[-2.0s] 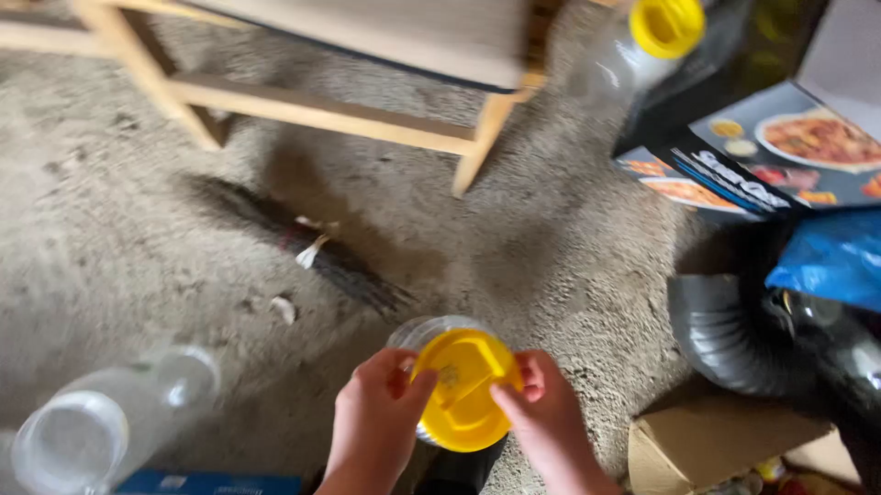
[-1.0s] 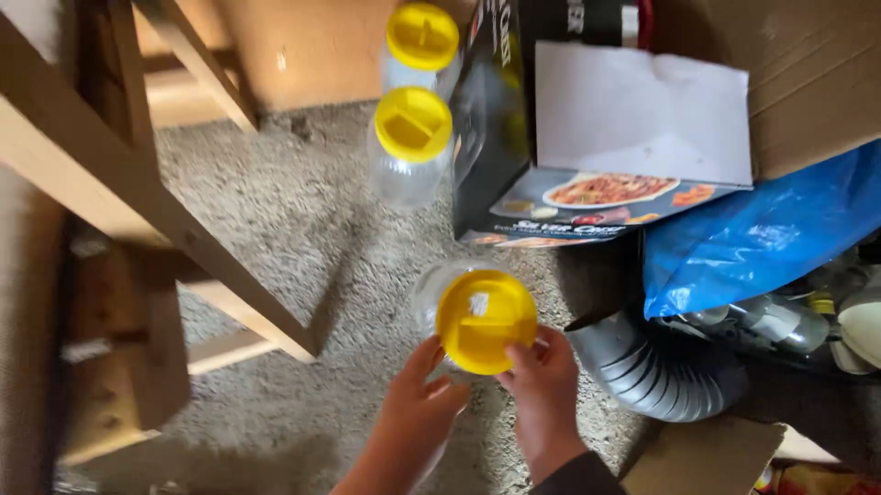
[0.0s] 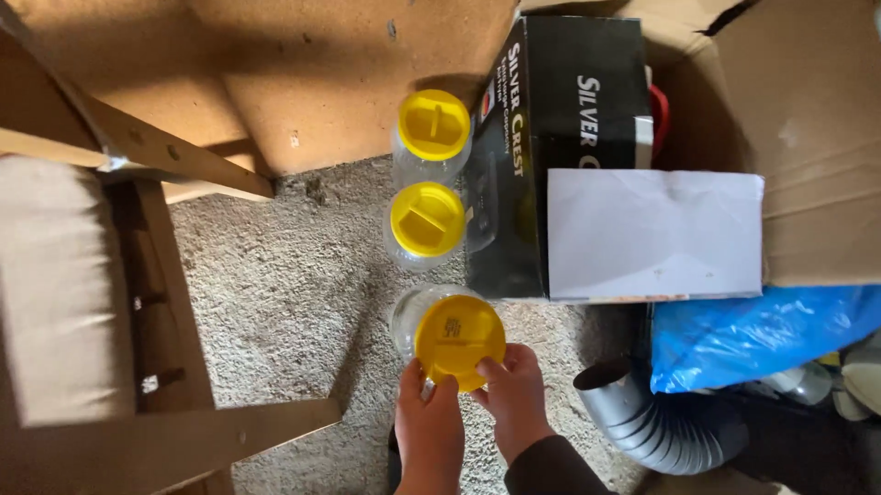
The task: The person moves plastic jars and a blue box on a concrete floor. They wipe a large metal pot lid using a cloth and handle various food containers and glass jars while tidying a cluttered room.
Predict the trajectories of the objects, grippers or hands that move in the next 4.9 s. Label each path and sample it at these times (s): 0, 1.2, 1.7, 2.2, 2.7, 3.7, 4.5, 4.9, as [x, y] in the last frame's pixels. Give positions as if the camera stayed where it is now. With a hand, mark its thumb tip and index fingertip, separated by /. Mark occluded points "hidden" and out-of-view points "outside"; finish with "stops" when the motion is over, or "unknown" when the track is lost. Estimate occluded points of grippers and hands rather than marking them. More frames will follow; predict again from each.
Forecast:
clear plastic jar with stickered yellow lid: [447, 333] [459, 331] [431, 294] stops
left hand: [444, 384]/[421, 357] [439, 258]/[421, 272] [435, 330]/[419, 322] outside outside outside outside outside
right hand: [483, 365]/[492, 352] [484, 348]/[496, 337] [488, 361]/[514, 345] outside/[474, 477] outside outside outside outside

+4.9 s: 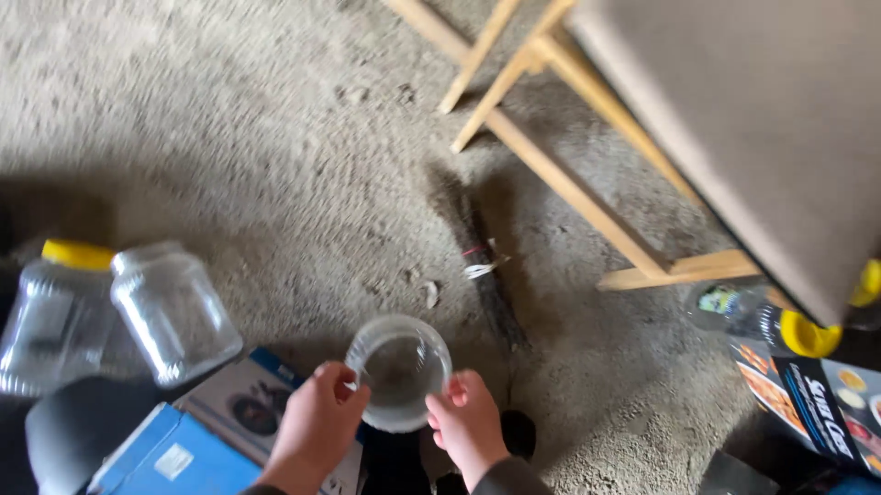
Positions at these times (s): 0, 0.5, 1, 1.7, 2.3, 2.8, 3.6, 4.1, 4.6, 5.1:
clear lidless plastic jar: [398, 368] [583, 385] [730, 411] [799, 447] [766, 447] [749, 432] stops
left hand: [366, 390]/[355, 386] [581, 417]/[562, 380] [784, 444]/[737, 396] [872, 476]/[839, 443] [802, 446]/[782, 422] [749, 412]/[728, 401] [569, 368]/[548, 358] [331, 376]/[337, 376] [97, 402]/[123, 385] [46, 340]/[82, 339]
right hand: [430, 398]/[444, 393] [637, 435]/[639, 432] [786, 458]/[781, 456] [773, 492]/[783, 471] [790, 468]/[777, 469] [778, 460]/[755, 458] [681, 380]/[660, 377] [474, 250]/[462, 261] [274, 181]/[286, 189] [85, 165]/[107, 169]

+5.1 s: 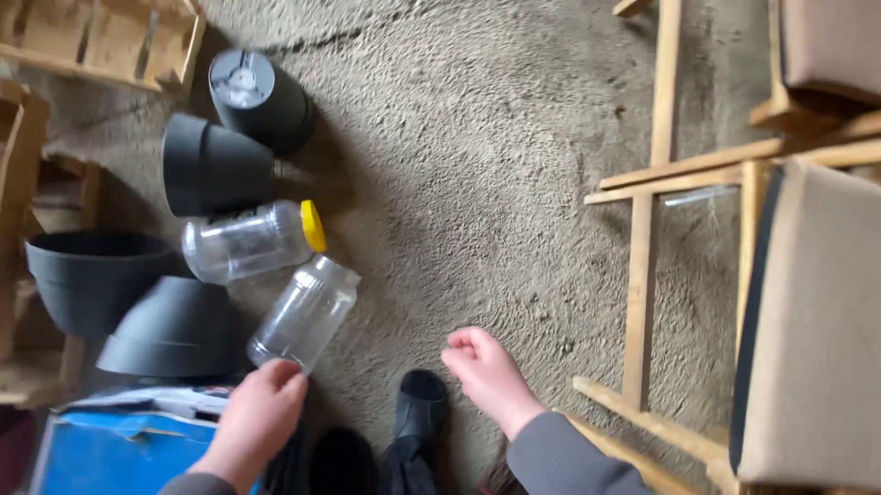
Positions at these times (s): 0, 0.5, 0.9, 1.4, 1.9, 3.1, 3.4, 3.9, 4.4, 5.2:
clear lidless ribbed plastic jar: [304, 316] [304, 316] [302, 315] [351, 303] [436, 312] outside outside outside outside outside
left hand: [301, 380]/[305, 379] [265, 352]/[252, 347] [258, 337]/[268, 354] [290, 302]/[294, 316] [377, 289]/[360, 290] outside/[489, 454] outside outside outside outside
right hand: [447, 355]/[444, 346] [382, 290]/[390, 282] [330, 270]/[337, 253] [400, 276]/[412, 264] [513, 327]/[514, 312] outside outside outside outside outside

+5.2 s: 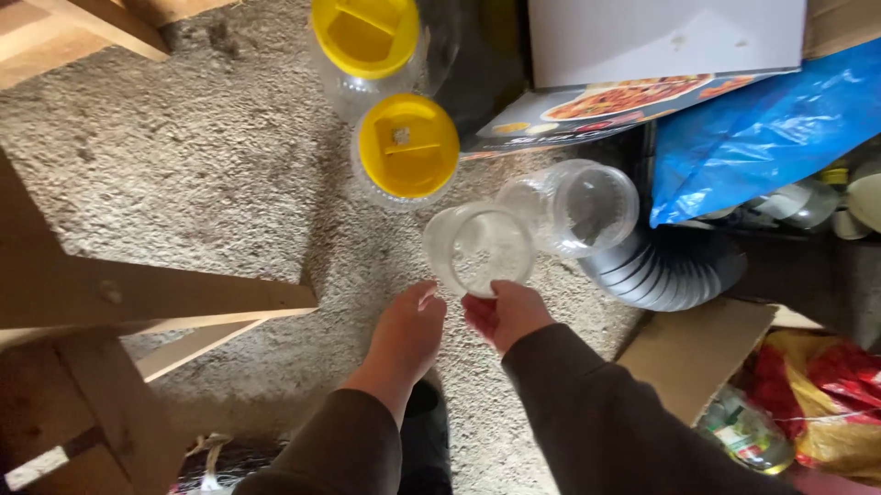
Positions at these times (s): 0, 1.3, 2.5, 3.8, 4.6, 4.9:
clear lidless ribbed plastic jar: [478, 249] [469, 231] stops
left hand: [440, 301]/[435, 287] outside outside outside outside outside
right hand: [496, 282]/[488, 291] outside outside outside outside outside

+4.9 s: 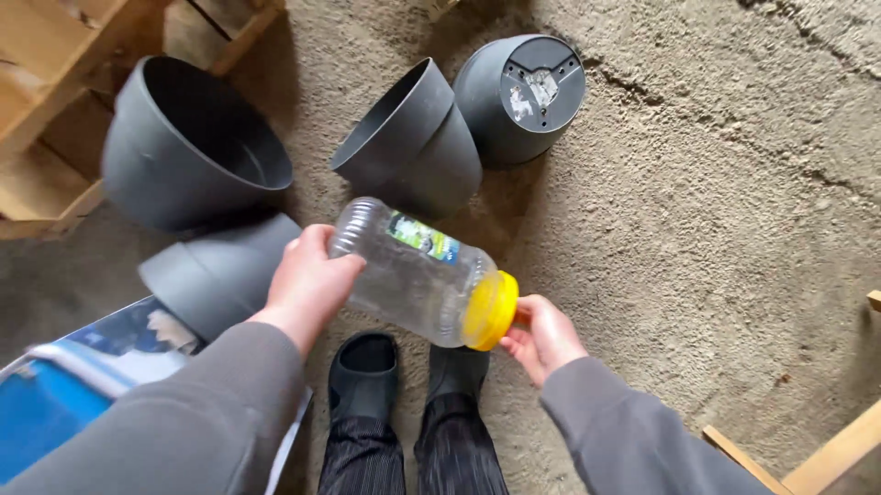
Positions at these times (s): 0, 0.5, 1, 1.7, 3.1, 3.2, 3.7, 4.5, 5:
yellow-lidded plastic jar with cow label: [421, 275] [397, 299] [315, 395] outside outside outside outside outside outside
left hand: [356, 265]/[335, 239] [213, 293]/[227, 303] outside outside outside outside outside outside outside
right hand: [509, 297]/[506, 299] [540, 316]/[510, 305] [489, 415]/[428, 380] outside outside outside outside outside outside

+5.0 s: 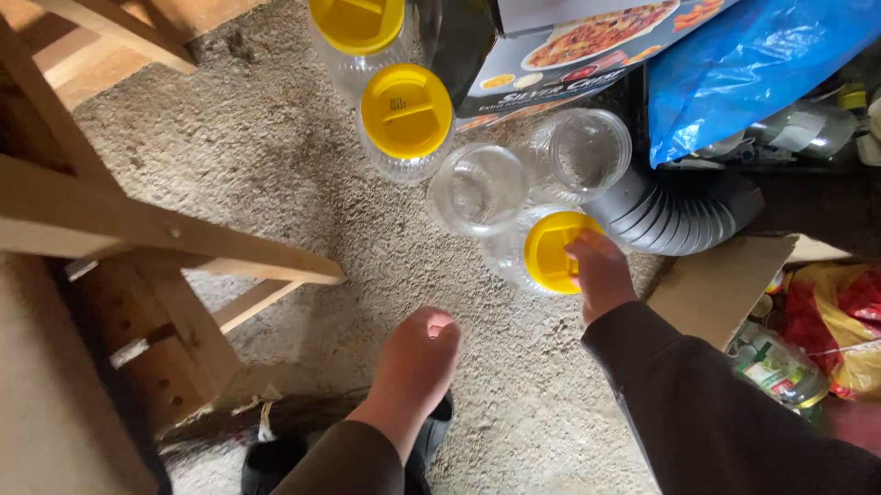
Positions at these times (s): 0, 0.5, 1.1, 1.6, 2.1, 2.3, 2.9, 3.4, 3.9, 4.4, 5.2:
left hand: [450, 327]/[454, 322] [351, 452]/[360, 421] outside outside outside outside outside outside outside outside outside
right hand: [569, 245]/[576, 231] [542, 388]/[550, 364] outside outside outside outside outside outside outside outside outside

